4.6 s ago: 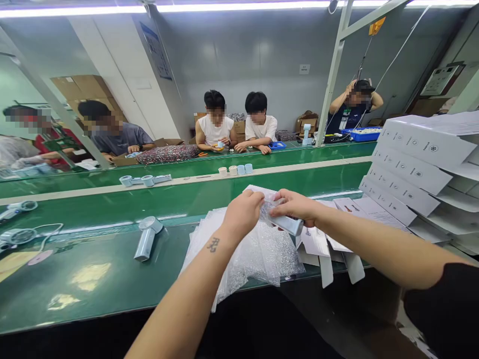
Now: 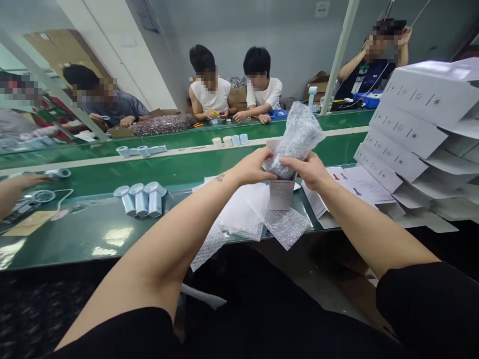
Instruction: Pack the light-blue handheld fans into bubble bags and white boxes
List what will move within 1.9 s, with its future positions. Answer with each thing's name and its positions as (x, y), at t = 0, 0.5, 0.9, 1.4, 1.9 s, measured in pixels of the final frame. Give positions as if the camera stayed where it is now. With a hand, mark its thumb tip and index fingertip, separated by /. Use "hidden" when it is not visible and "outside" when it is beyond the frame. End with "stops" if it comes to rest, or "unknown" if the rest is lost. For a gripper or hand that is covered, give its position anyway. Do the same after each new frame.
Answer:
light-blue handheld fan: (290, 153) (285, 170) (286, 171) hidden hidden
clear bubble bag: (295, 142) (286, 164) (287, 168) hidden hidden
white product box: (281, 193) (280, 181) (277, 180) (263, 118) (242, 139)
clear bubble bag: (207, 243) (207, 243) (197, 247) (207, 221) (198, 225)
left hand: (275, 179)/(274, 162) (222, 182)/(223, 167) (211, 225)/(209, 211) (208, 193)/(206, 185) (159, 194)/(148, 197)
right hand: (283, 161)/(284, 154) (286, 177)/(282, 155) (291, 180)/(282, 164) (263, 126)/(269, 108) (239, 144)/(244, 128)

